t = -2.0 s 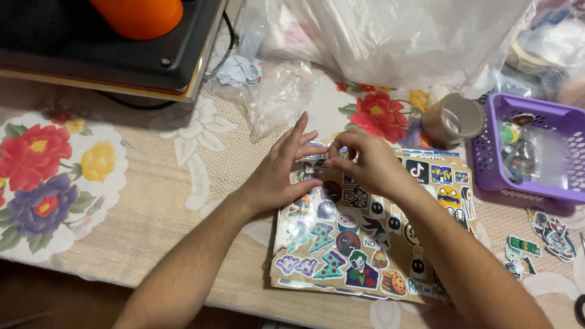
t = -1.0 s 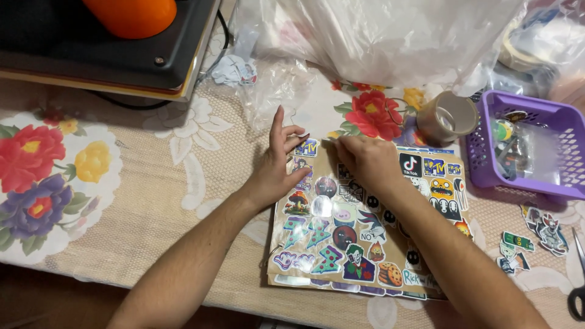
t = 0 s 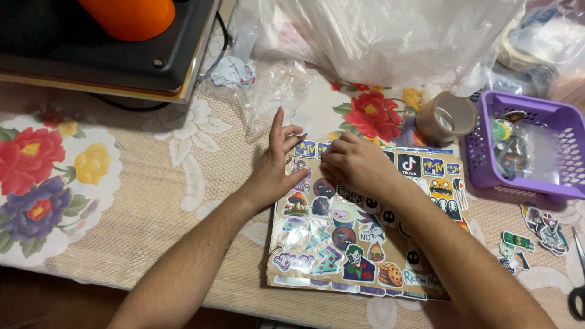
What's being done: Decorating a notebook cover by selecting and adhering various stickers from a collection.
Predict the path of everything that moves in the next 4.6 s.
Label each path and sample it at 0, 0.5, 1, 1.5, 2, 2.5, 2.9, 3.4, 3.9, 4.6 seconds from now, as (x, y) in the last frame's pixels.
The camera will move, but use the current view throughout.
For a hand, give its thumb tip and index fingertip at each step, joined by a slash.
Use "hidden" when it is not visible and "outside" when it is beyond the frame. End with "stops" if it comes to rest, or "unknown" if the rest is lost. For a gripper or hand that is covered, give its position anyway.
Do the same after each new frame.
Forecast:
large MTV sticker: hidden (356, 153) (374, 134) (349, 152) stops
small MTV sticker: hidden (345, 172) (345, 172) (345, 172) (345, 172) (345, 172) (345, 173) (303, 148) (309, 146) (322, 163)
left hand: (307, 172)/(278, 111) (307, 172)/(280, 110) (308, 173)/(280, 111) (307, 173)/(280, 111) (306, 173)/(280, 112) (307, 174)/(281, 111) (307, 179)/(280, 110) (290, 153)/(272, 103) (299, 152)/(259, 96) (305, 191)/(294, 111)
right hand: (322, 164)/(330, 163) (357, 167)/(357, 150) (376, 134)/(377, 134) (351, 161)/(356, 161) (422, 117)/(411, 121) (370, 175)/(373, 155) (345, 186)/(347, 166) (317, 146)/(315, 131) (318, 145)/(319, 143) (325, 159)/(326, 156)

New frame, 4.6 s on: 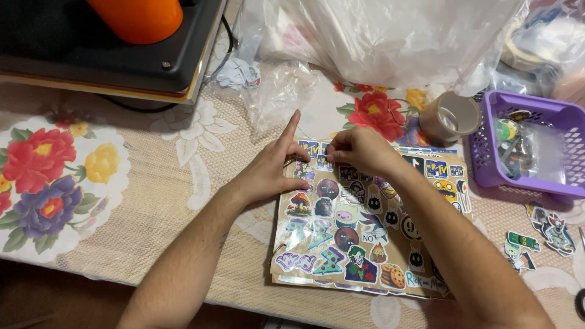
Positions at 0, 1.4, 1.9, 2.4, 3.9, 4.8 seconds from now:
small MTV sticker: hidden hidden hidden hidden (362, 178) (464, 196)
left hand: (308, 191)/(297, 112) (316, 182)/(325, 131) (343, 201)/(342, 138) (339, 201)/(328, 130) (334, 200)/(342, 149) (305, 169)/(300, 141)
right hand: (327, 159)/(329, 156) (353, 177)/(354, 167) (351, 173)/(353, 170) (339, 167)/(341, 166) (367, 176)/(366, 174) (472, 205)/(482, 178)

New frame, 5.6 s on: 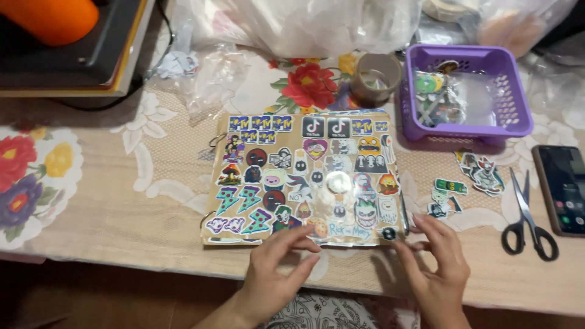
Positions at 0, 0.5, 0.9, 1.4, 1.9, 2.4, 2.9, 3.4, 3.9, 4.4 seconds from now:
sticker-covered ring notebook: (304, 178) (304, 178) (302, 174) (298, 169) (299, 169) (306, 157) (290, 176) (280, 175) (280, 173) (284, 166)
small MTV sticker: (405, 182) (435, 205) (450, 194) (438, 190) (442, 184) (446, 160) (366, 146) (351, 143) hidden hidden
left hand: (316, 260)/(312, 226) (345, 233)/(369, 212) (352, 229)/(376, 210) (330, 219)/(374, 184) (337, 216)/(370, 180) (340, 217)/(342, 211) (242, 203)/(95, 209) (234, 191)/(63, 214) (235, 211)/(70, 214) (136, 199)/(232, 189)
right hand: (398, 245)/(416, 218) (407, 245)/(436, 204) (433, 238)/(451, 195) (416, 228)/(437, 195) (428, 219)/(445, 189) (441, 226)/(449, 169) (371, 150)/(371, 119) (350, 142)/(351, 141) (350, 142)/(353, 142) (383, 149)/(348, 144)

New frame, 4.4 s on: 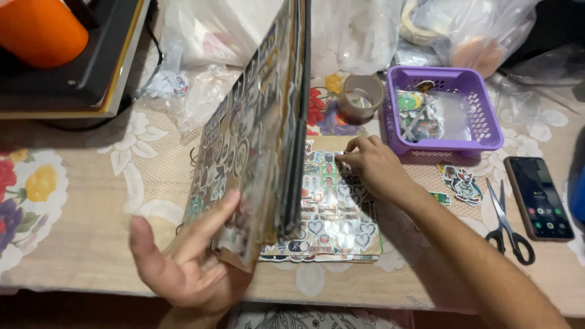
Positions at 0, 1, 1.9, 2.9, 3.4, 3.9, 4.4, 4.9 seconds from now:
sticker-covered ring notebook: (279, 183) (298, 196) (293, 198) stops
black-and-white skeleton sticker: (275, 168) (275, 168) (255, 169) (265, 153) (271, 156) (277, 156) stops
black TikTok sticker: (311, 141) (311, 141) (311, 141) (311, 141) (311, 141) (311, 141) (294, 142) (294, 142)
left hand: (135, 222)/(234, 208) (250, 269)/(226, 221) (255, 192)/(239, 117) (251, 206)/(240, 123) (252, 206)/(242, 124) (262, 194)/(253, 129) (274, 197)/(269, 135) (274, 199)/(270, 136)
right hand: (370, 162)/(336, 158) (371, 175)/(388, 142) (274, 181)/(277, 162) (280, 151)/(286, 149) (285, 152)/(288, 146) (311, 136)/(308, 129) (303, 156)/(305, 134) (305, 145)/(307, 135)

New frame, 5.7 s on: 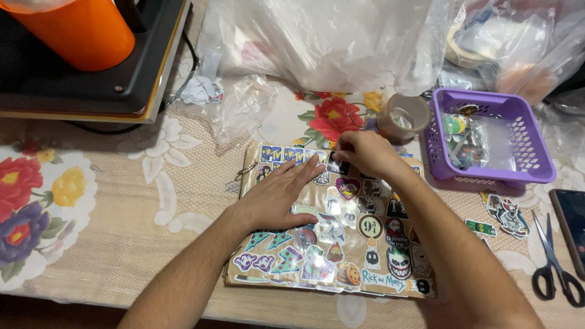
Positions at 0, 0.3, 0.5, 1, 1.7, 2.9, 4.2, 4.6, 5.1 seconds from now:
black TikTok sticker: hidden hidden hidden hidden (374, 172) (379, 147) (357, 163) (363, 163) (363, 163)
left hand: (318, 223)/(317, 156) (318, 222)/(317, 155) (318, 223)/(317, 156) (317, 222)/(316, 155) (321, 219)/(315, 144) (339, 221)/(345, 150) (340, 219)/(352, 154) (347, 216)/(348, 138) (357, 227)/(375, 163)
right hand: (336, 155)/(339, 154) (338, 153)/(342, 151) (333, 154)/(336, 153) (332, 156)/(334, 153) (371, 188)/(369, 164) (383, 155)/(379, 149) (374, 169)/(358, 169) (393, 186)/(392, 167) (394, 183)/(392, 167)

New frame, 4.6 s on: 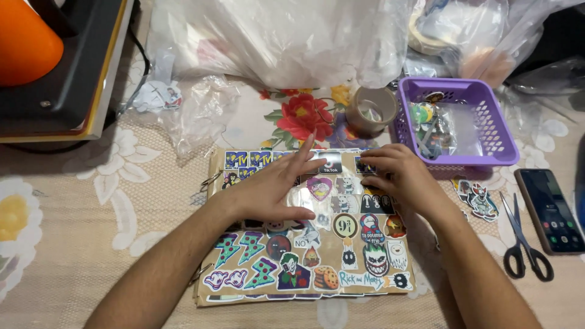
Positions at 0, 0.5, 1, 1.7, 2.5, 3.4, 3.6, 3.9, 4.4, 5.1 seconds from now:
large MTV sticker: (366, 165) (368, 166) (375, 150) (352, 160) (358, 163) stops
small MTV sticker: hidden hidden hidden hidden (387, 166) (386, 165) (395, 157) (395, 201) (412, 237) (418, 255)
left hand: (316, 220)/(312, 137) (328, 229)/(342, 161) (327, 235)/(342, 162) (327, 235)/(341, 162) (353, 247)/(374, 174) (357, 221)/(363, 154) (357, 221)/(362, 153) (373, 209)/(345, 164) (375, 233)/(346, 186) (390, 322)/(378, 240)
right hand: (363, 182)/(361, 162) (364, 178)/(362, 162) (374, 153)/(376, 147) (356, 173)/(353, 170) (391, 178)/(385, 165) (386, 166)/(388, 166) (395, 158)/(397, 162) (391, 206)/(399, 205) (399, 241)/(409, 229) (425, 265)/(425, 258)

